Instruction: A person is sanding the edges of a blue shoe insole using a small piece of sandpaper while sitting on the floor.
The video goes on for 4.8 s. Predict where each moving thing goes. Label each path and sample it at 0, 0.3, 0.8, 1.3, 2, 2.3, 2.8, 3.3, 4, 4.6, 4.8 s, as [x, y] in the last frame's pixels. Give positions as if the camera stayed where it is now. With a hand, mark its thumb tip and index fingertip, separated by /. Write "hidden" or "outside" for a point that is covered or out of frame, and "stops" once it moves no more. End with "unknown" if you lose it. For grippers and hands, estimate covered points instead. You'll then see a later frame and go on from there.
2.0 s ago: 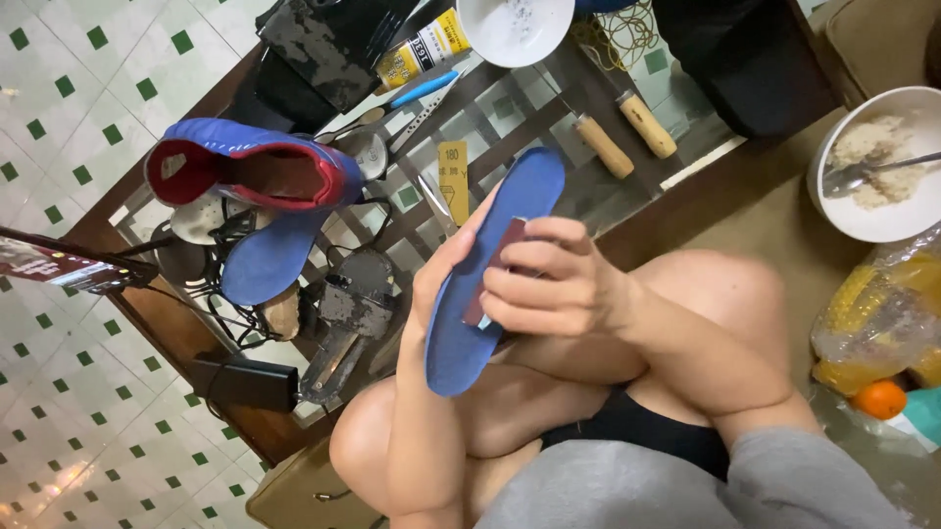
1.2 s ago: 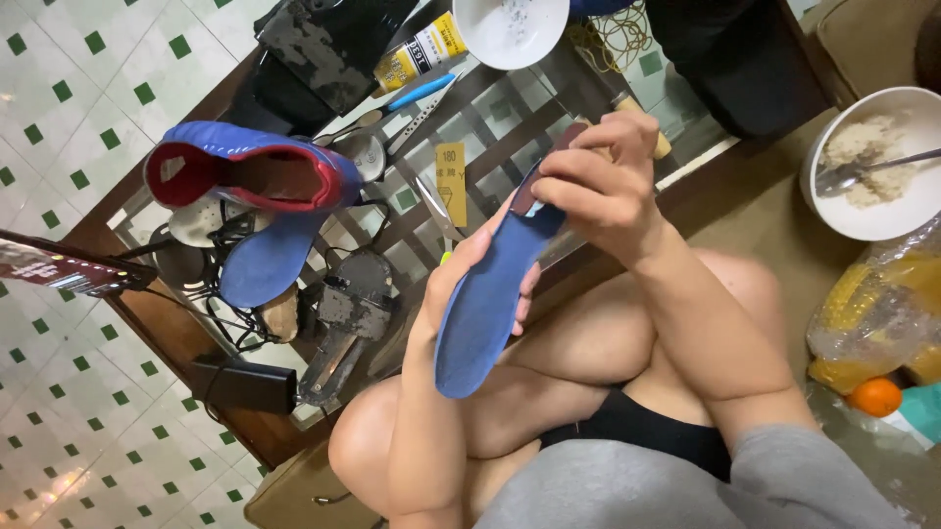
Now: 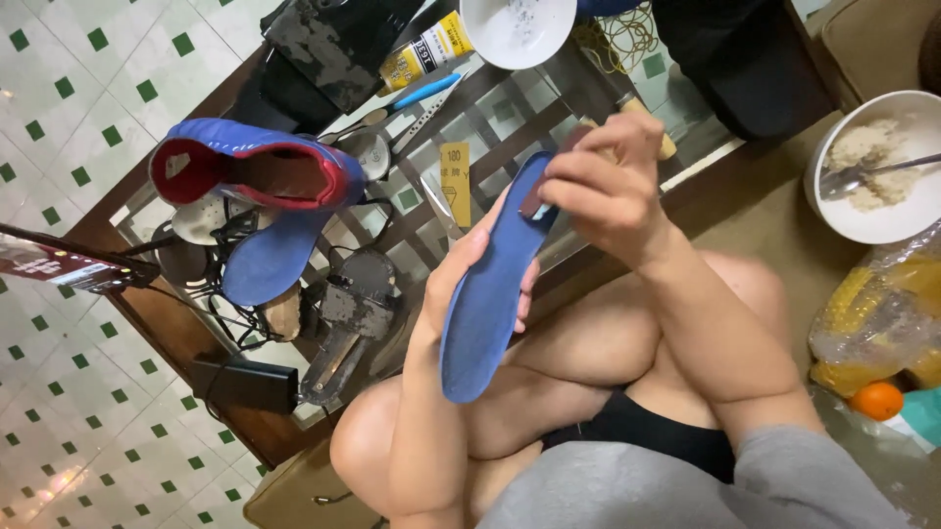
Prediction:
blue shoe insole: [497, 275] [484, 265] [482, 266] [495, 272] [496, 265] [507, 271] [507, 270] [499, 265] stops
reddish-brown sandpaper strip: [545, 178] [495, 282] [491, 281] [536, 188] [498, 282] [529, 198] [525, 207] [521, 221] [508, 270] [496, 299] [527, 213]
left hand: [477, 232]/[520, 186] [472, 233]/[511, 184] [472, 231]/[514, 182] [477, 227]/[512, 180] [495, 227]/[522, 174] [490, 228]/[520, 183] [490, 225]/[520, 181] [490, 222]/[520, 178] [487, 222]/[510, 174] [473, 214]/[499, 169] [476, 214]/[505, 175]
right hand: [526, 192]/[546, 195] [478, 317]/[484, 322] [473, 316]/[480, 323] [519, 206]/[532, 209] [484, 325]/[489, 321] [520, 275]/[521, 218] [517, 277]/[516, 228] [522, 299]/[511, 246] [494, 333]/[489, 313] [487, 335]/[485, 334] [510, 244]/[526, 235]

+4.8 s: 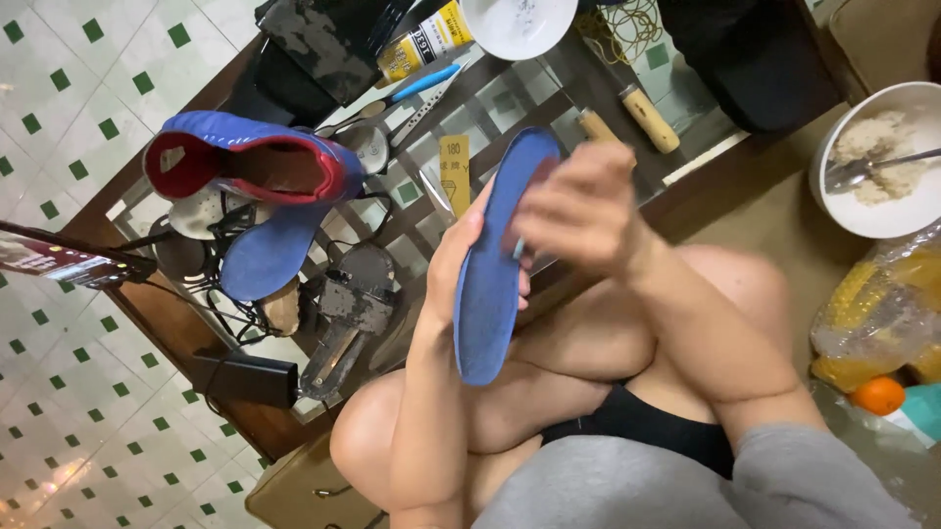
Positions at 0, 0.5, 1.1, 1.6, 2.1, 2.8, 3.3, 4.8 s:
blue shoe insole: [493, 256] [487, 259] [483, 251] [489, 256] [494, 262] [499, 267] [502, 271] [502, 280]
reddish-brown sandpaper strip: [525, 207] [527, 210] [490, 278] [508, 237] [519, 222] [559, 145] [558, 147] [566, 151]
left hand: [473, 210]/[502, 171] [469, 218]/[504, 177] [461, 216]/[490, 171] [476, 222]/[513, 177] [488, 224]/[519, 171] [486, 232]/[526, 189] [486, 230]/[530, 184] [494, 236]/[532, 190]
right hand: [508, 239]/[524, 230] [518, 240]/[520, 234] [469, 320]/[479, 314] [488, 274]/[496, 267] [503, 308]/[505, 247] [530, 151]/[548, 153] [563, 135]/[559, 139] [534, 186]/[538, 186]

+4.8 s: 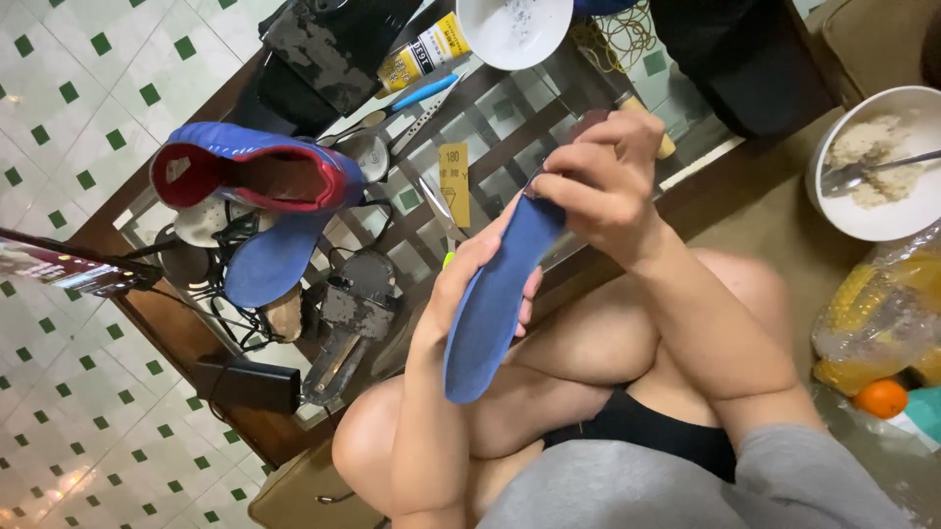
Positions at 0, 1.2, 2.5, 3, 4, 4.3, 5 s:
reddish-brown sandpaper strip: [563, 154] [512, 257] [529, 218] [496, 283] [500, 281] [513, 250] [532, 215]
right hand: [531, 189]/[536, 189] [505, 332]/[491, 308] [539, 198]/[525, 215] [506, 303]/[495, 287] [509, 291]/[502, 281] [522, 281]/[516, 241] [532, 198]/[533, 207]

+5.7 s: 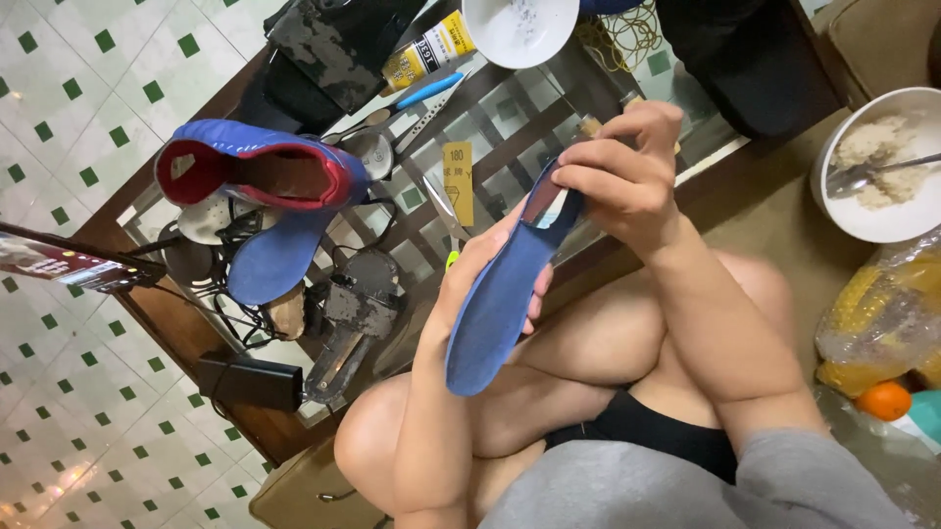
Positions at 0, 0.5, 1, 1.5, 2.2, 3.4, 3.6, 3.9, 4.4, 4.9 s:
blue shoe insole: [506, 275] [500, 276] [492, 270] [490, 266] [489, 265] [492, 269] [500, 275] [489, 270] [491, 270] [497, 273]
reddish-brown sandpaper strip: [550, 188] [519, 243] [498, 288] [493, 301] [499, 281] [512, 269] [539, 203] [498, 297] [495, 303] [511, 264]
left hand: [501, 231]/[543, 197] [491, 229]/[527, 185] [486, 228]/[516, 176] [484, 233]/[523, 185] [476, 231]/[517, 187] [485, 229]/[526, 187] [493, 235]/[529, 189] [489, 223]/[517, 176] [492, 229]/[520, 182] [487, 226]/[521, 184]
right hand: [552, 175]/[554, 180] [532, 236]/[521, 236] [501, 286]/[501, 286] [492, 303]/[497, 308] [502, 275]/[503, 279] [507, 264]/[514, 270] [536, 197]/[547, 197] [497, 293]/[502, 302] [487, 302]/[497, 311] [517, 270]/[515, 269]

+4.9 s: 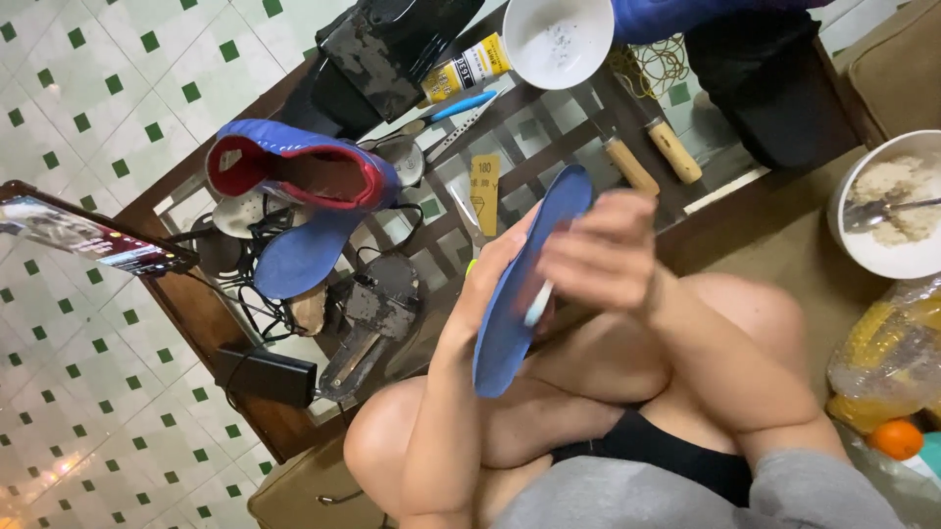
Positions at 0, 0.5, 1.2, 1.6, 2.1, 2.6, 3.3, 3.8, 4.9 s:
reddish-brown sandpaper strip: [540, 269] [558, 231] [532, 287] [567, 219] [570, 214] [568, 219] [557, 234] [570, 221] [567, 222]
right hand: [547, 274]/[542, 275] [563, 230]/[562, 229] [531, 284]/[535, 292] [562, 207]/[572, 216] [575, 197]/[574, 205] [568, 208]/[573, 208] [560, 225]/[560, 227] [568, 214]/[576, 210] [569, 215]/[568, 218]

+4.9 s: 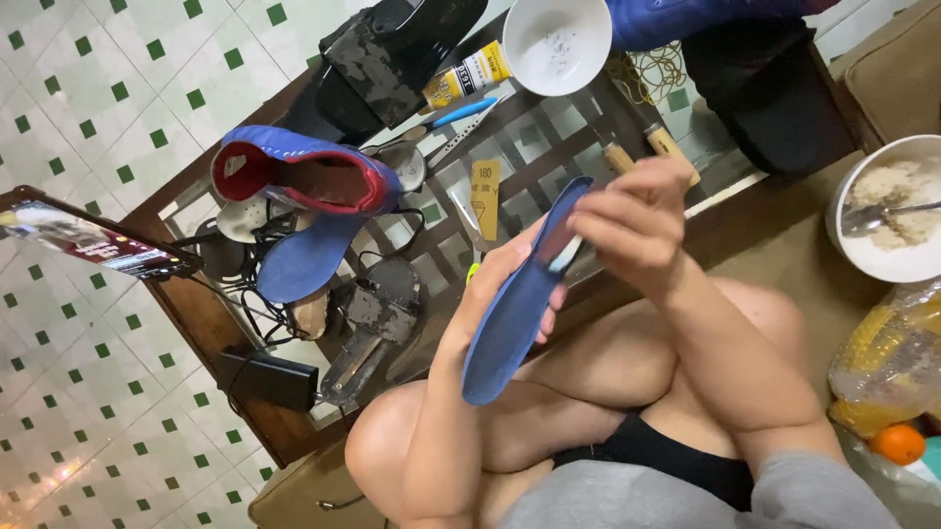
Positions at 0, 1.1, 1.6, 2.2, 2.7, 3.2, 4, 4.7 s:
blue shoe insole: [525, 289] [531, 291] [535, 286] [563, 237] [584, 212] [585, 207] stops
reddish-brown sandpaper strip: [565, 228] [566, 224] [638, 142] [606, 171] [642, 143] [649, 140] stops
left hand: [523, 246]/[560, 213] [522, 242]/[552, 209] [520, 248]/[555, 213] [184, 218]/[82, 243] [157, 220]/[38, 225] [178, 219]/[37, 262] [153, 281]/[130, 268] [144, 288]/[126, 279]
right hand: [567, 220]/[566, 224] [575, 211]/[568, 225] [629, 151]/[646, 163] [608, 189]/[598, 173] [641, 159]/[634, 139] [647, 155]/[640, 134] stops

